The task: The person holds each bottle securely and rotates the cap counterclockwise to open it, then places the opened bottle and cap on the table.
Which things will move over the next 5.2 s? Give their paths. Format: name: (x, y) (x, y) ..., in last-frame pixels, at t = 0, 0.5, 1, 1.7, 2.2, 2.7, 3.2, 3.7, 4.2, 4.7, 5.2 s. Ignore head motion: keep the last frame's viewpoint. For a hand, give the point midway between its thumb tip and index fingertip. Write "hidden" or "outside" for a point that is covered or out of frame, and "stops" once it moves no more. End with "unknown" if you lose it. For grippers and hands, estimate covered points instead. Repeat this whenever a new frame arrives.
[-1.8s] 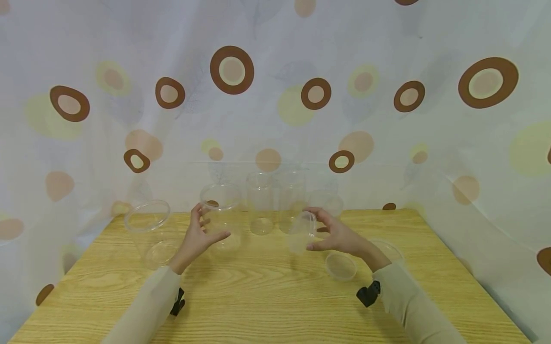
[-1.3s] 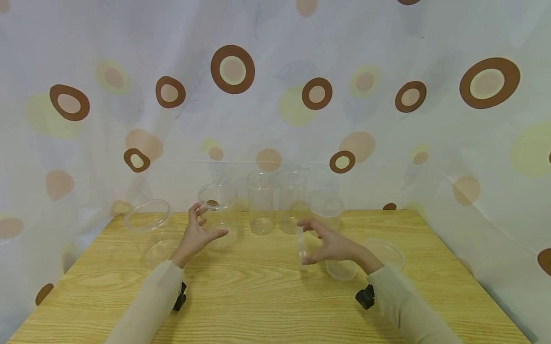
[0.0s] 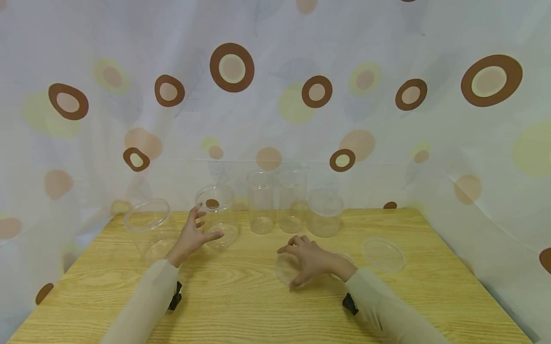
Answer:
tall narrow clear jar: (293, 203) (293, 203) (293, 203) (293, 203) (293, 203) (293, 203) (292, 203) (291, 204) (292, 205) (295, 208) (292, 215)
left hand: (220, 215) (219, 213) (217, 200) (253, 201) (281, 212) (290, 208) (290, 206) (292, 202) (294, 203) (296, 204) (294, 212)
right hand: (289, 265) (291, 259) (302, 230) (318, 191) (314, 185) (308, 179) (307, 177) (305, 177) (305, 178) (309, 181) (304, 185)

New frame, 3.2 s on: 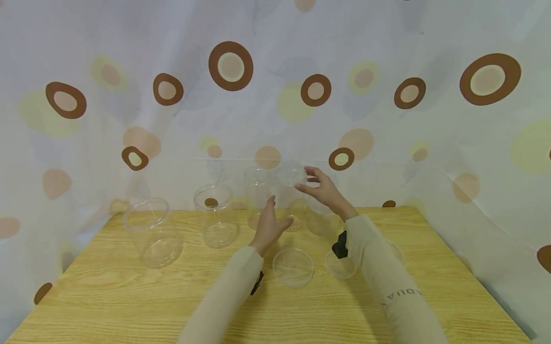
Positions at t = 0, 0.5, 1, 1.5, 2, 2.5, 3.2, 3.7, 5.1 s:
tall narrow clear jar: (291, 202) (291, 203) (292, 204) (294, 207) (292, 214) (287, 226) (282, 235) (281, 235) (273, 235)
small clear plastic lid: (292, 175) (292, 175) (293, 177) (296, 179) (295, 184) (288, 193) (283, 202) (282, 201) (273, 200)
left hand: (289, 205) (291, 201) (293, 201) (295, 203) (293, 211) (289, 221) (284, 230) (284, 229) (277, 228)
right hand: (306, 176) (304, 176) (304, 177) (308, 180) (303, 184) (294, 193) (288, 202) stops

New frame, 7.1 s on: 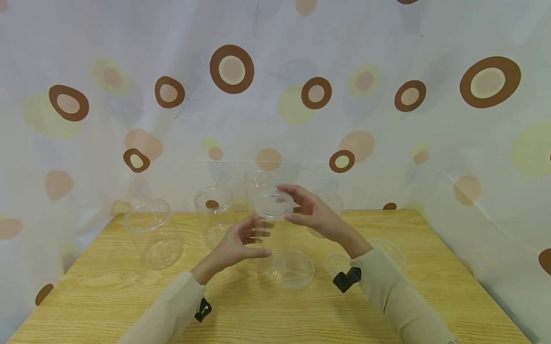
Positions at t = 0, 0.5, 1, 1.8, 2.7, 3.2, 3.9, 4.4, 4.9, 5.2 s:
tall narrow clear jar: (274, 238) (272, 238) (272, 238) (272, 237) (272, 238) (272, 238) (271, 240) (272, 239) (258, 238) (247, 238)
small clear plastic lid: (274, 204) (272, 202) (272, 203) (271, 201) (272, 202) (271, 202) (271, 204) (275, 198) (288, 190) (296, 196)
left hand: (277, 231) (276, 228) (276, 230) (275, 229) (276, 230) (275, 230) (275, 232) (275, 232) (264, 233) (253, 235)
right hand: (287, 200) (288, 201) (285, 202) (286, 200) (287, 198) (287, 202) (284, 199) (288, 194) (301, 189) (305, 196)

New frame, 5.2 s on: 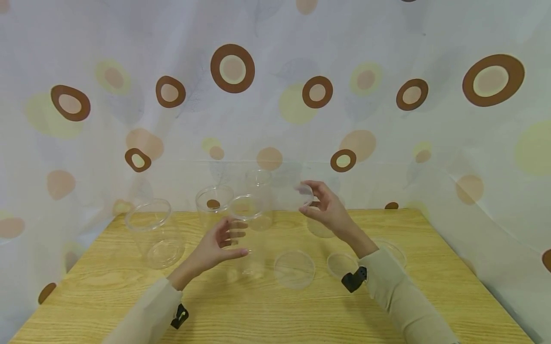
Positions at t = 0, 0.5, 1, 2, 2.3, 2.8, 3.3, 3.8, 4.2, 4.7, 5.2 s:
tall narrow clear jar: (248, 238) (235, 242) (228, 243) (225, 240) stops
small clear plastic lid: (297, 196) (296, 214) (294, 225) (290, 236) (289, 237) (289, 238) (289, 238) (289, 238) (289, 238) (289, 238) hidden
left hand: (253, 235) (241, 238) (234, 239) (230, 239) (230, 239) (223, 229) (218, 209) (249, 198) (277, 204) (287, 203) (311, 215)
right hand: (306, 195) (298, 211) (294, 222) (288, 232) (287, 232) (289, 223) (305, 203) (330, 192) (340, 196) stops

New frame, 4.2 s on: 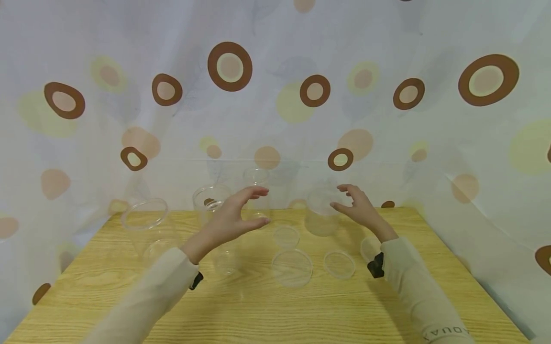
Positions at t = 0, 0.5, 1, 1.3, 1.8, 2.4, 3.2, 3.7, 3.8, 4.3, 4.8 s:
short wide clear jar: (323, 218) (323, 218) (323, 218) (323, 218) (323, 218) (323, 218) (321, 216) (315, 218) (314, 220) (302, 229) (295, 235)
wide frosted plastic lid: (325, 201) (325, 201) (325, 201) (325, 201) (324, 202) (324, 202) (323, 198) (318, 201) (315, 203) (304, 210) (296, 216)
left hand: (274, 203) (285, 202) (309, 214) (312, 214) (314, 213) (317, 213) (315, 208) (311, 211) (310, 212) (300, 221) (293, 226)
right hand: (338, 194) (339, 195) (336, 198) (336, 199) (336, 200) (335, 201) (334, 197) (329, 199) (328, 201) (318, 210) (309, 214)

